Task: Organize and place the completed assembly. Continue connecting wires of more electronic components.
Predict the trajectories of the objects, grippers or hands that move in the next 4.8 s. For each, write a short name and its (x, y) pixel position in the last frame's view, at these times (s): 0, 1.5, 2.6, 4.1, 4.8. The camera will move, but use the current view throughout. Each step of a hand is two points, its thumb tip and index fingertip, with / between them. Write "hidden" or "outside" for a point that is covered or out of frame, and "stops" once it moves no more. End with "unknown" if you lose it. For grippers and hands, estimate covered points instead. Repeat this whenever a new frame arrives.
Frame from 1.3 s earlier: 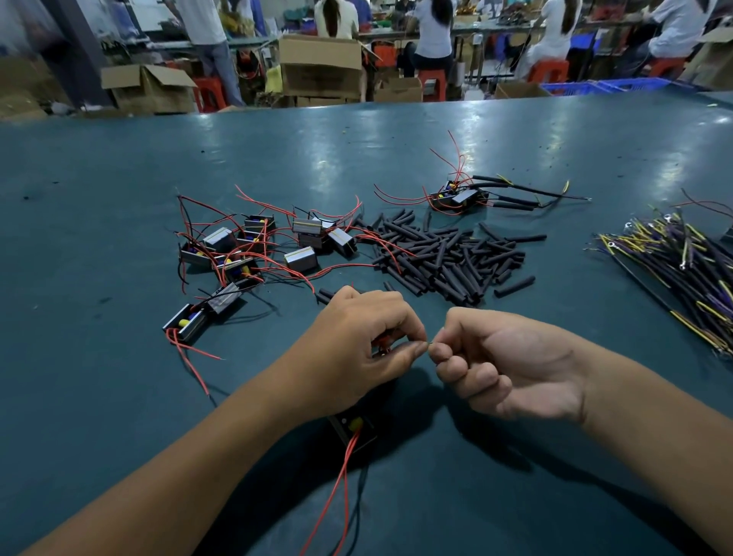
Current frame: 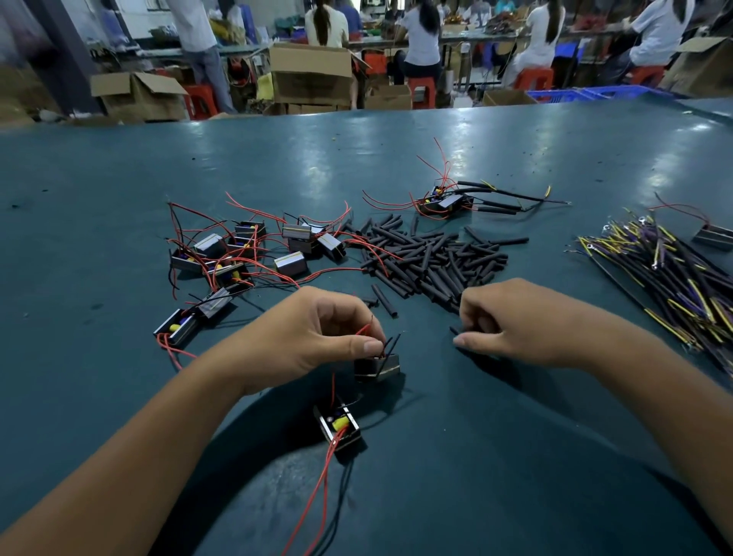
small black and silver module with red wires: (377, 367) (370, 372) (402, 370) (391, 356) (389, 345)
small black module with yellow part and red wires: (339, 426) (327, 411) (329, 413) (317, 404) (317, 404)
short black heat-shrink tube: (457, 335) (405, 324) (391, 339) hidden hidden
left hand: (380, 348)/(380, 344) (395, 340)/(413, 336) (393, 351)/(386, 337) (393, 335)/(380, 338) (404, 352)/(394, 340)
right hand: (452, 337)/(474, 328) (412, 311)/(417, 318) (395, 351)/(397, 344) (482, 275)/(495, 267) (481, 256)/(491, 262)

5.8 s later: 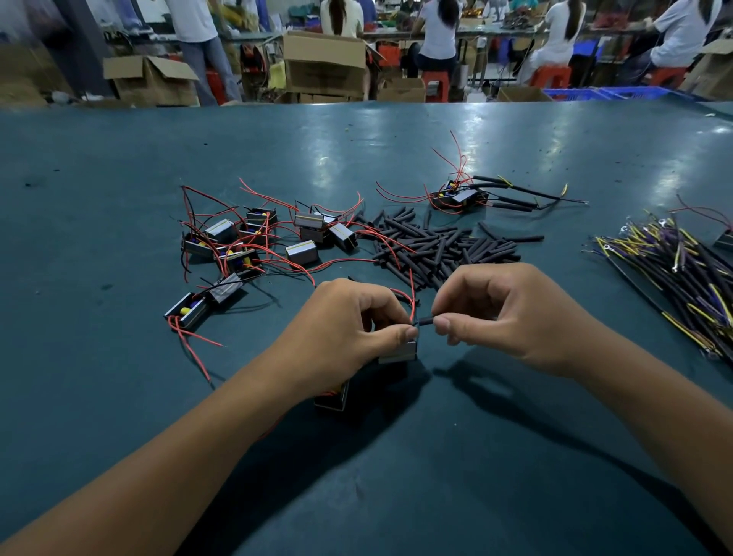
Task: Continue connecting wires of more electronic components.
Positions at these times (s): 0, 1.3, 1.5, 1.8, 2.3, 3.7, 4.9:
small black and silver module with red wires: (397, 351) (396, 358) (397, 362) (398, 360) (401, 365) (408, 359) (409, 362)
short black heat-shrink tube: (426, 321) (387, 336) (386, 334) (386, 332) (391, 335) (400, 338) (404, 345)
left hand: (417, 331)/(407, 332) (398, 357)/(388, 329) (401, 362)/(383, 330) (397, 356)/(387, 329) (401, 365)/(393, 333) (403, 348)/(393, 345) (410, 356)/(399, 351)
right hand: (435, 322)/(439, 317) (402, 340)/(402, 331) (399, 344)/(399, 338) (403, 347)/(403, 337) (397, 353)/(408, 347) (405, 328)/(414, 331) (421, 340)/(424, 342)

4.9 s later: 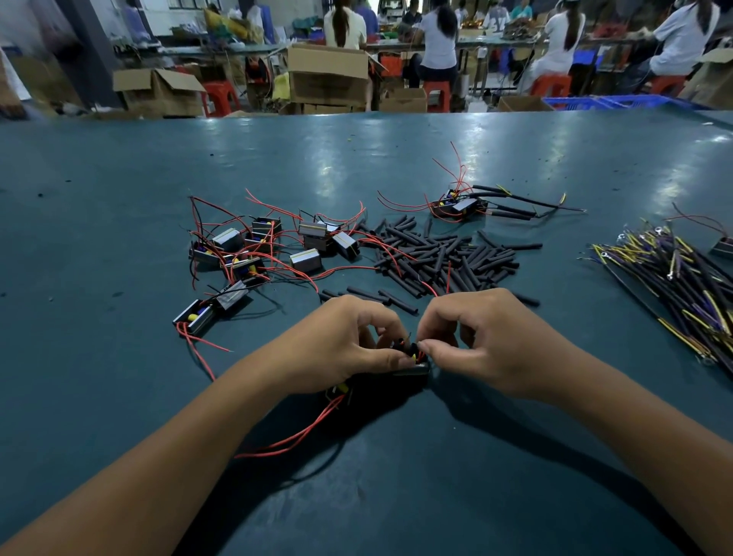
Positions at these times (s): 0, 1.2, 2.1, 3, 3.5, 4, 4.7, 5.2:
short black heat-shrink tube: (405, 347) (413, 334) stops
black-sleeved cable with yellow and purple wires: hidden hidden (457, 283) (454, 288) (444, 295) (444, 291) (461, 275) (437, 300)
left hand: (411, 360)/(401, 356) (388, 389)/(358, 347) (397, 295)/(398, 273) (398, 282)/(397, 287) (409, 286)/(394, 294) (409, 292)/(399, 290) (408, 288)/(406, 298) (418, 312)/(414, 319)
right hand: (423, 345)/(426, 346) (631, 279)/(630, 270) (472, 285)/(465, 292) (467, 282)/(462, 303) (454, 298)/(453, 304) (453, 298)/(458, 301) (472, 278)/(476, 280) (433, 305)/(436, 320)

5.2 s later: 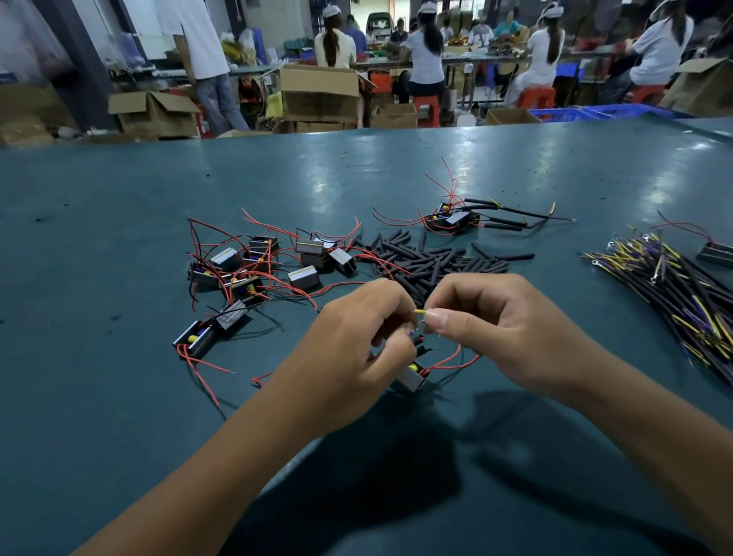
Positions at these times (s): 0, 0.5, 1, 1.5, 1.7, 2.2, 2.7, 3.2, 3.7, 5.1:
black-sleeved cable with yellow and purple wires: (428, 313) (466, 315) (431, 313) (431, 301) (446, 313) (449, 319) (519, 285) (494, 298) (467, 312) (498, 277)
left hand: (411, 325)/(407, 332) (417, 324)/(421, 333) (416, 308)/(418, 329) (414, 322)/(421, 333) (406, 332)/(410, 346) (403, 336)/(409, 368) (388, 347)/(377, 368) (486, 434)/(459, 451) (425, 333)/(418, 344) (415, 363)/(410, 367)
right hand: (425, 318)/(429, 332) (425, 333)/(437, 347) (434, 315)/(433, 330) (434, 300)/(430, 320) (417, 320)/(418, 327) (420, 325)/(432, 334) (480, 266)/(494, 278) (463, 311)/(478, 318) (441, 319)/(449, 329) (479, 292)/(487, 306)

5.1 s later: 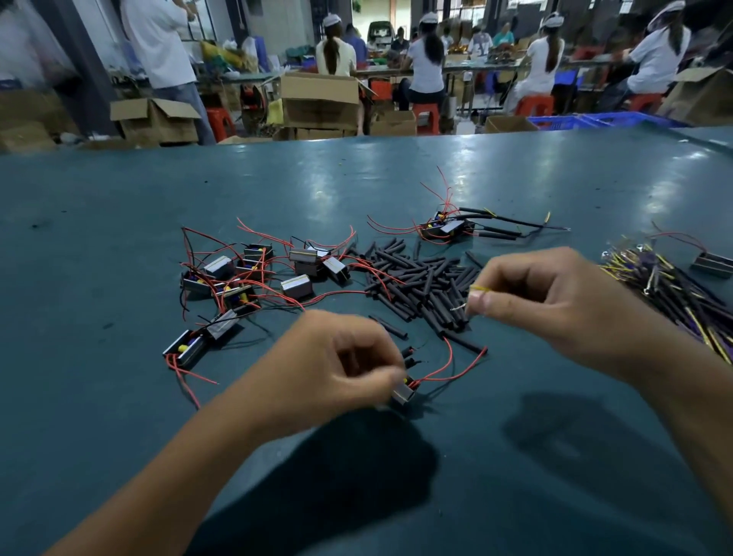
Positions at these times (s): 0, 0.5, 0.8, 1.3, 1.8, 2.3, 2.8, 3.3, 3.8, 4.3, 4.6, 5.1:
black-sleeved cable with yellow and purple wires: (486, 291) (474, 337) (470, 345) (464, 333) (482, 330) (499, 373) (507, 382) (470, 334) (474, 333) (521, 404) (509, 395) (467, 344)
left hand: (403, 378)/(398, 381) (418, 341)/(413, 332) (416, 336)/(416, 334) (412, 349)/(416, 356) (409, 336)/(414, 331) (410, 333)/(407, 343) (414, 335)/(416, 335) (416, 354)/(422, 358) (414, 350)/(417, 352) (410, 336)/(414, 337) (410, 337)/(413, 340) (413, 357)/(413, 357)
right hand: (467, 306)/(475, 320) (438, 324)/(435, 337) (433, 328)/(435, 337) (422, 346)/(432, 350) (432, 333)/(444, 346) (428, 342)/(442, 354) (432, 346)/(447, 354) (429, 348)/(435, 355) (434, 347)/(443, 357) (436, 352)/(481, 328) (436, 352)/(444, 357) (423, 361)/(434, 369)

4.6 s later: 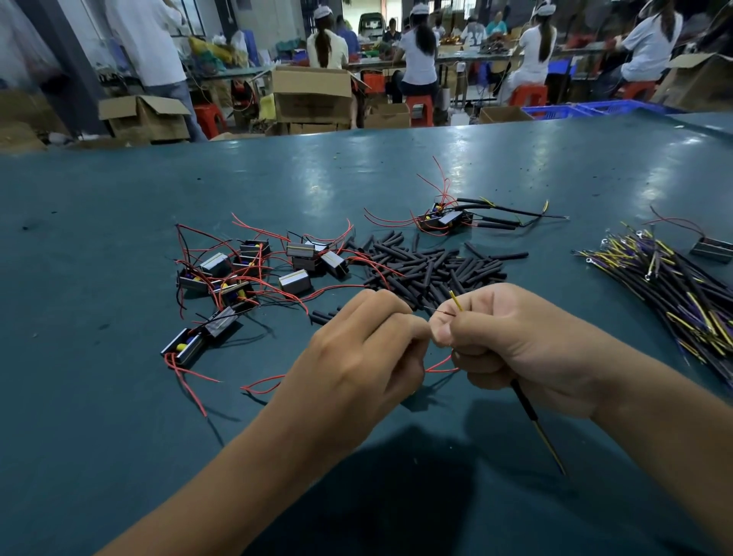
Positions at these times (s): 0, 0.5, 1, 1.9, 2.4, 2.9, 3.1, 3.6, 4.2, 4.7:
black-sleeved cable with yellow and purple wires: (513, 384) (469, 334) (471, 336) (461, 308) (464, 310) (454, 313) (451, 320) (444, 316) (474, 345) (470, 352)
left hand: (411, 328)/(413, 332) (414, 348)/(415, 349) (413, 332)/(416, 330) (386, 319)/(386, 327) (391, 336)/(393, 336) (403, 310)/(405, 318) (405, 322)/(408, 334) (402, 301)/(408, 313) (409, 310)/(417, 324) (386, 294)/(395, 299)
right hand: (438, 342)/(446, 348) (425, 353)/(436, 360) (425, 356)/(436, 364) (446, 312)/(452, 315) (452, 304)/(463, 296) (448, 317)/(448, 298) (445, 324)/(441, 306) (434, 325)/(414, 311) (457, 268)/(450, 306) (462, 301)/(439, 296)

